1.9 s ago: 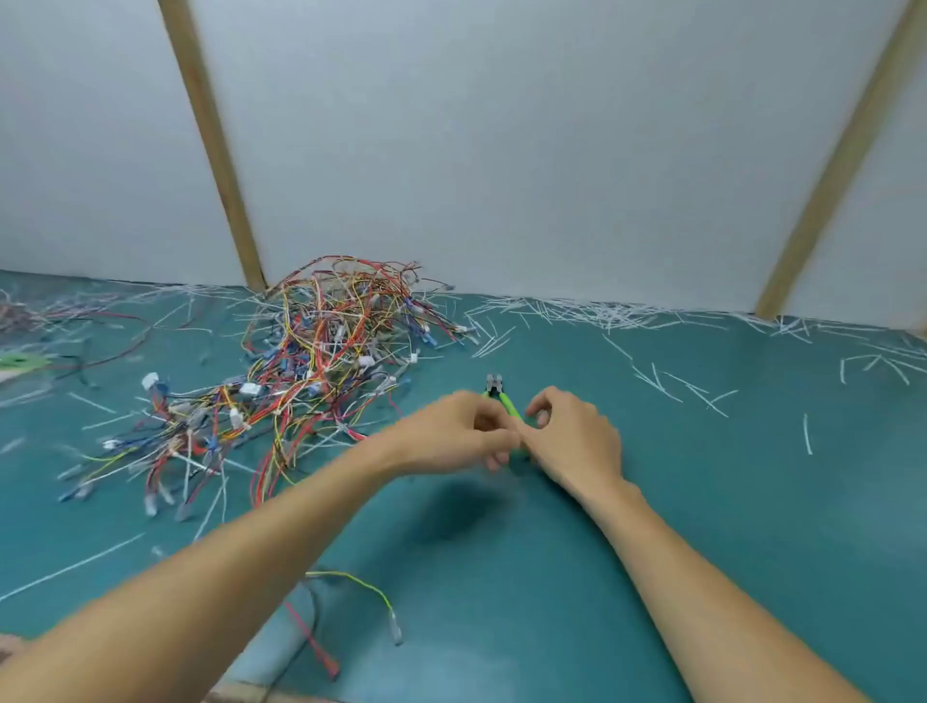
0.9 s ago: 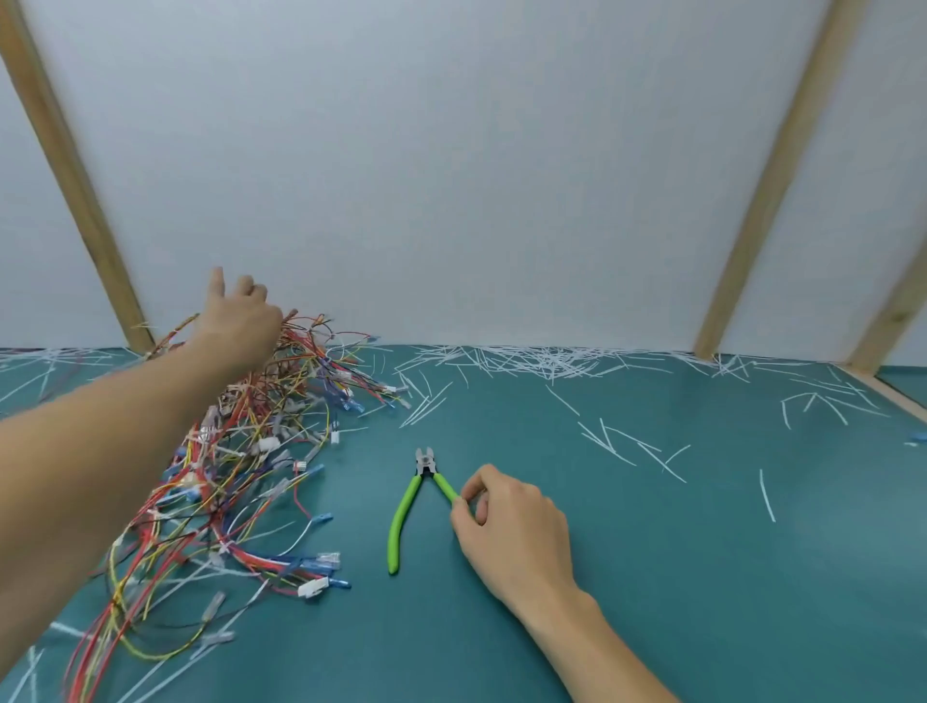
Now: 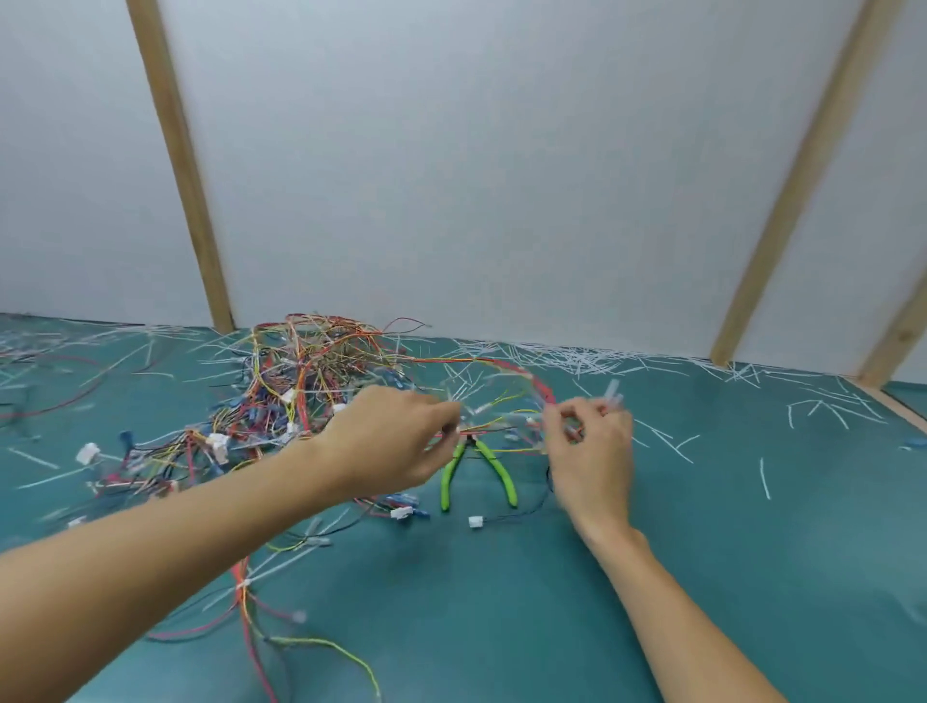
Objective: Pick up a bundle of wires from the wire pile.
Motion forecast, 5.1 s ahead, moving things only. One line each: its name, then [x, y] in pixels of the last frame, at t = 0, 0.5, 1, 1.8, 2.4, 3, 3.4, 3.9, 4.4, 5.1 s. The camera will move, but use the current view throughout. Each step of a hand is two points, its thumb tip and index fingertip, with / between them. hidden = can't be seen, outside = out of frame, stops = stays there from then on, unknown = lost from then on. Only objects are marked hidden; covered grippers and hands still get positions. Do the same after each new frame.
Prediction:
green-handled cutting pliers: [474, 449] [474, 449] [474, 449] [474, 449] [483, 443] [584, 483] stops
zip-tied bundle of colored wires: [533, 413] [653, 397] [617, 413] [664, 411] [701, 411] [678, 398] [624, 410] [590, 419] [595, 422] [601, 438]
left hand: [456, 432]/[443, 433] [439, 440]/[418, 426] [482, 441]/[462, 447] [400, 377]/[404, 348] [460, 442]/[459, 423] [562, 416]/[565, 448] [517, 396]/[529, 428] [462, 389]/[469, 416] [502, 425]/[516, 392] [487, 395]/[496, 399]
right hand: [550, 406]/[547, 418] [665, 385]/[658, 391] [597, 394]/[607, 396] [685, 392]/[666, 389] [697, 403]/[696, 385] [691, 391]/[662, 381] [605, 402]/[620, 400] [579, 436]/[566, 421] [581, 439]/[589, 432] [597, 461]/[601, 445]

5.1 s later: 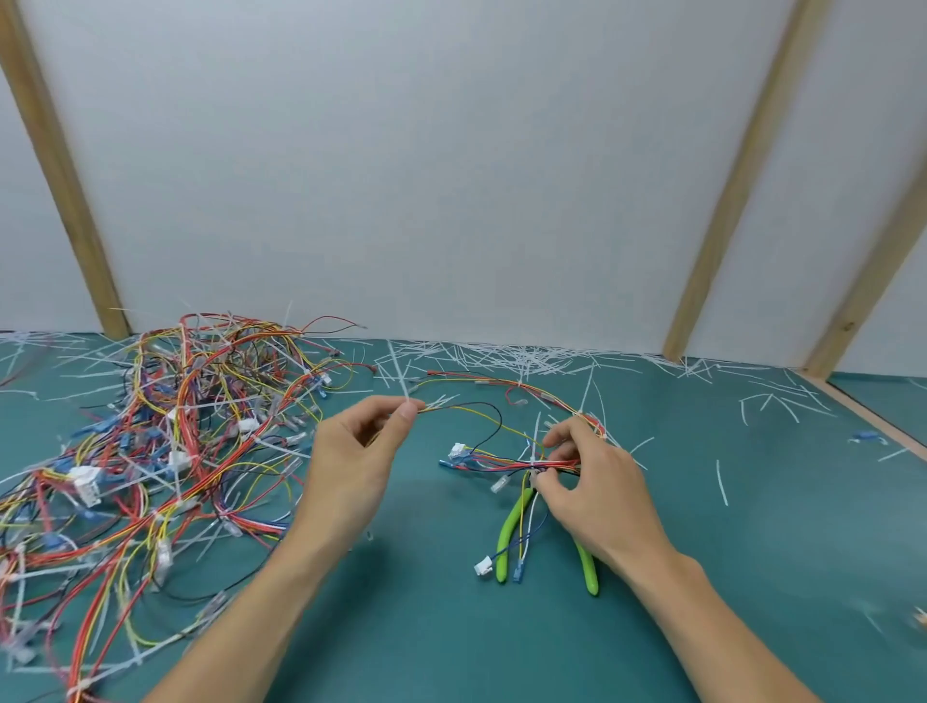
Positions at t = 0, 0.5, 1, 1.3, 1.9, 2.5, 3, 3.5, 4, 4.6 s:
zip-tied bundle of colored wires: [545, 449] [530, 466] [534, 473] [524, 475] [512, 477] [508, 445] [472, 427] [474, 443] [467, 445] [459, 453]
left hand: [410, 405]/[422, 410] [389, 409]/[395, 439] [436, 454]/[438, 450] [491, 488]/[498, 465] [464, 469]/[474, 417] [445, 447]/[464, 428] [378, 410]/[392, 425] [442, 431]/[436, 455] [455, 435]/[463, 458] [458, 437]/[454, 461]
right hand: [543, 474]/[547, 457] [527, 486]/[510, 474] [525, 461]/[526, 478] [512, 471]/[511, 476] [517, 488]/[484, 465] [528, 448]/[518, 434] [481, 432]/[479, 419] [478, 450]/[482, 440] [475, 455]/[472, 410] [462, 464]/[469, 412]

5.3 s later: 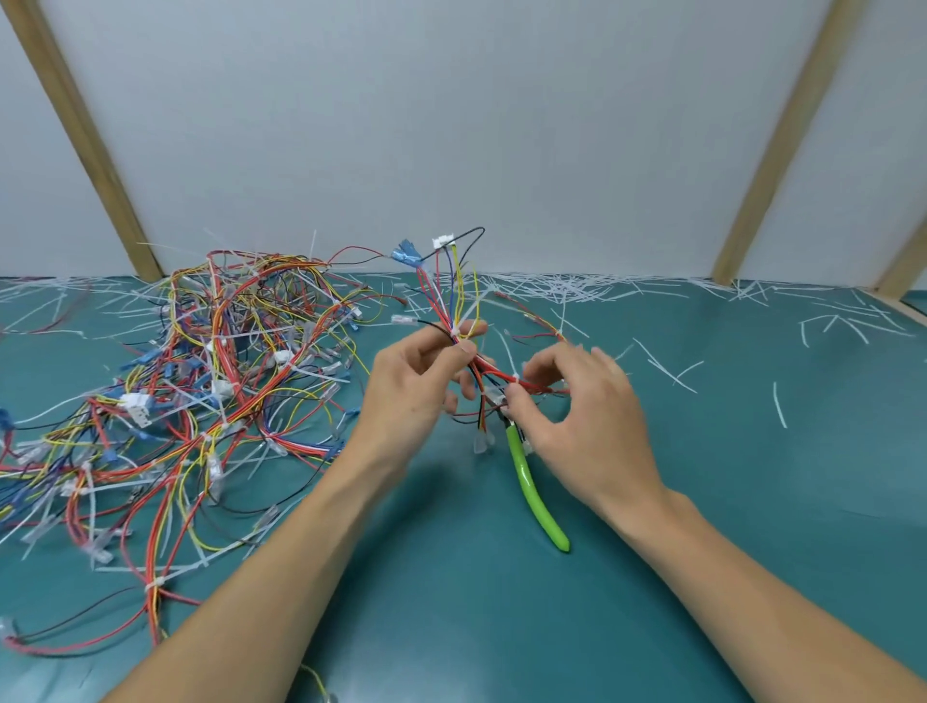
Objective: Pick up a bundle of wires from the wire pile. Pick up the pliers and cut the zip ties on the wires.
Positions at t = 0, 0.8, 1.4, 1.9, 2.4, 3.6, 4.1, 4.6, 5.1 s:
green-handled cutting pliers: [514, 429] [514, 429] [532, 398] [449, 358] [473, 401] stops
zip-tied bundle of colored wires: [495, 371] [563, 330] [598, 331] [591, 324] [530, 345] [511, 355] [509, 356] [510, 356] [510, 364]
left hand: [471, 347]/[488, 331] [485, 373]/[462, 394] [481, 387]/[464, 394] [402, 358]/[386, 382] [460, 353]/[465, 363] [505, 370]/[520, 362] [471, 362]/[493, 376] [457, 335]/[464, 345] [515, 374]/[520, 384]
right hand: [514, 386]/[531, 380] [595, 327]/[589, 343] [645, 325]/[636, 336] [626, 318]/[623, 336] [541, 352]/[546, 365] [518, 370]/[519, 364] [524, 365]/[527, 374] [530, 374]/[530, 368] [520, 373]/[522, 369]

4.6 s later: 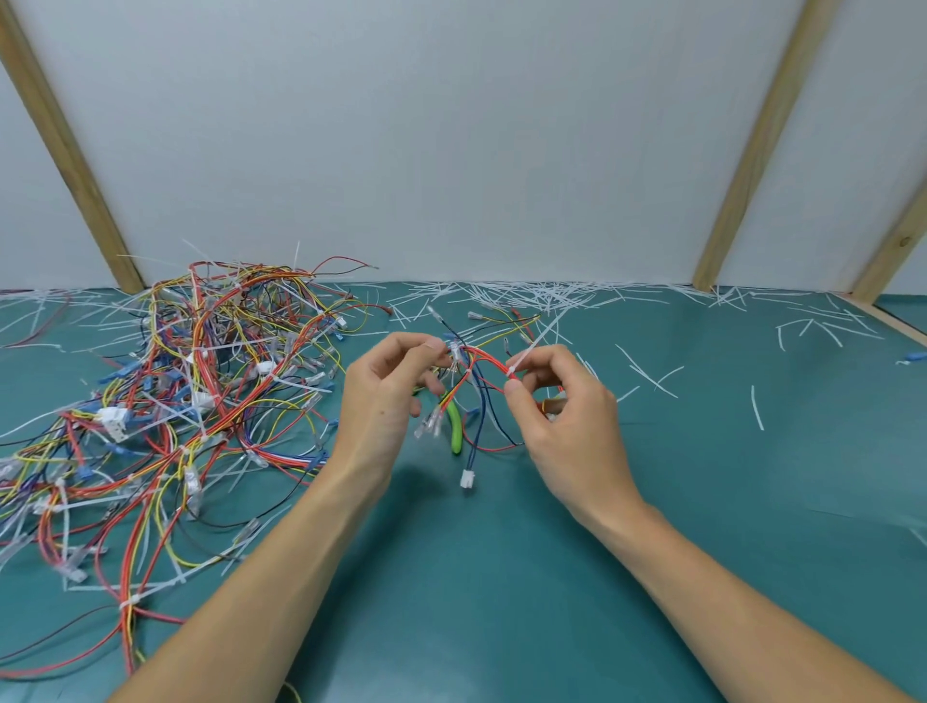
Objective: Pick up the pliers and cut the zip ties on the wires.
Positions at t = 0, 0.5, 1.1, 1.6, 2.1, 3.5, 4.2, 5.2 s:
zip-tied bundle of colored wires: [490, 365] [490, 372] [478, 384] [458, 391] [461, 391] [492, 375] [492, 371] [459, 385]
left hand: [437, 345]/[444, 355] [495, 383]/[501, 393] [472, 377]/[465, 383] [431, 358]/[445, 352] [440, 353]/[458, 349] [459, 373]/[480, 384] [454, 352]/[488, 382] [400, 337]/[433, 335]
right hand: [510, 383]/[510, 376] [500, 382]/[501, 377] [495, 415]/[471, 352] [502, 421]/[499, 404] [465, 431]/[469, 444] [495, 399]/[509, 414] [498, 389]/[501, 406] [475, 409]/[484, 413]

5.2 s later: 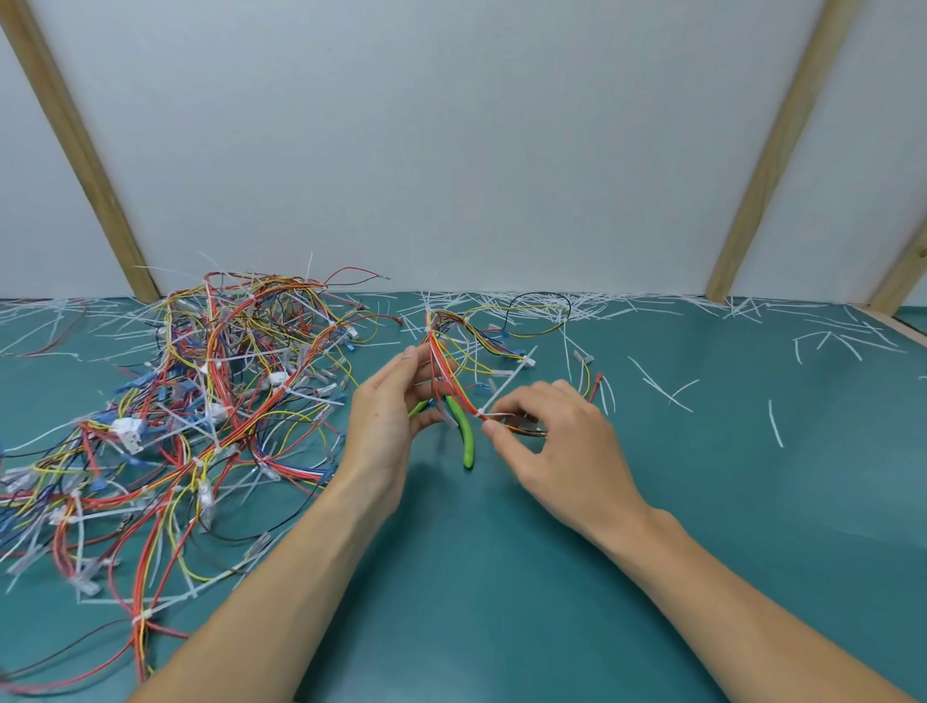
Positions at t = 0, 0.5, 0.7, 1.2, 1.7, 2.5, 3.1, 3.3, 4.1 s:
zip-tied bundle of colored wires: [471, 399] [478, 411] [475, 412] [474, 410] [479, 409] [487, 392] [480, 391] [475, 382] [489, 394]
left hand: [413, 350]/[445, 348] [427, 364]/[451, 370] [423, 368]/[444, 372] [423, 374]/[438, 372] [443, 379]/[455, 379] [467, 377]/[475, 406] [472, 382]/[478, 409] [461, 373]/[468, 389] [491, 392]/[504, 417]
right hand: [487, 423]/[496, 427] [493, 436]/[508, 444] [495, 436]/[510, 446] [494, 431]/[509, 440] [496, 428]/[507, 435] [506, 411]/[515, 419] [502, 421]/[510, 395] [518, 400]/[524, 365] [480, 426]/[493, 400]

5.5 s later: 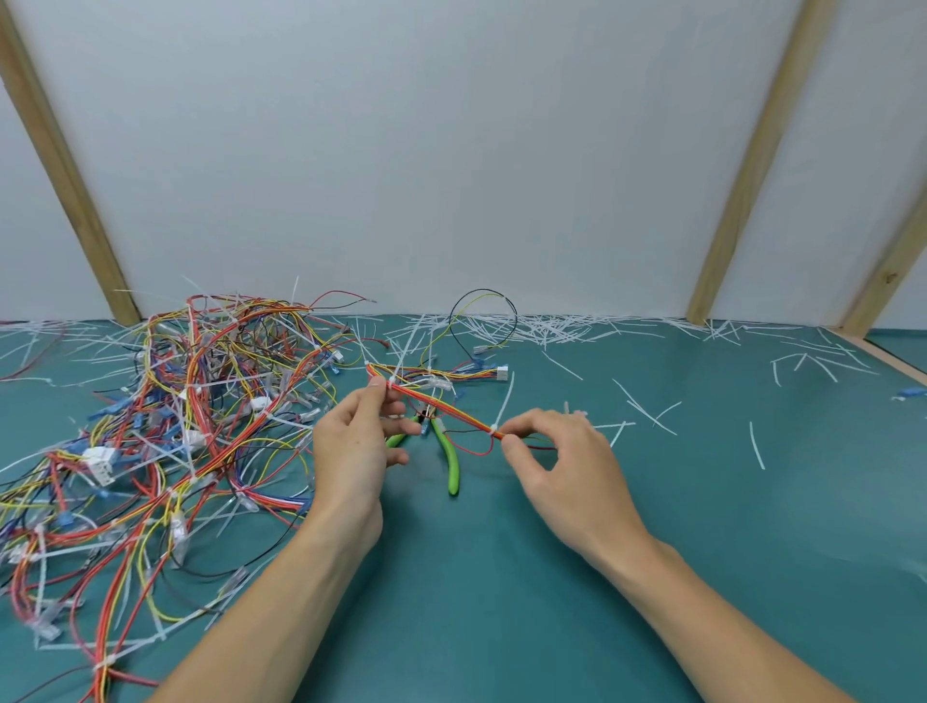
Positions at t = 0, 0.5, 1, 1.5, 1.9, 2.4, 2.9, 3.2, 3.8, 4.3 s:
zip-tied bundle of colored wires: [452, 410] [463, 406] [460, 412] [463, 410] [462, 411] [439, 399] [444, 403] [472, 421] [566, 359] [607, 369]
left hand: [380, 376]/[402, 397] [419, 378]/[461, 428] [461, 401]/[469, 423] [454, 400]/[463, 411] [453, 401]/[462, 411] [401, 375]/[410, 384] [397, 376]/[402, 385] [488, 437]/[486, 459] [455, 413]/[459, 430] [496, 458]/[501, 386]
right hand: [506, 438]/[497, 445] [499, 433]/[492, 438] [495, 433]/[492, 409] [500, 435]/[485, 411] [502, 440]/[472, 427] [524, 449]/[501, 446] [560, 397]/[518, 433] [567, 383]/[533, 404] [580, 377]/[563, 371] [633, 388]/[620, 380]

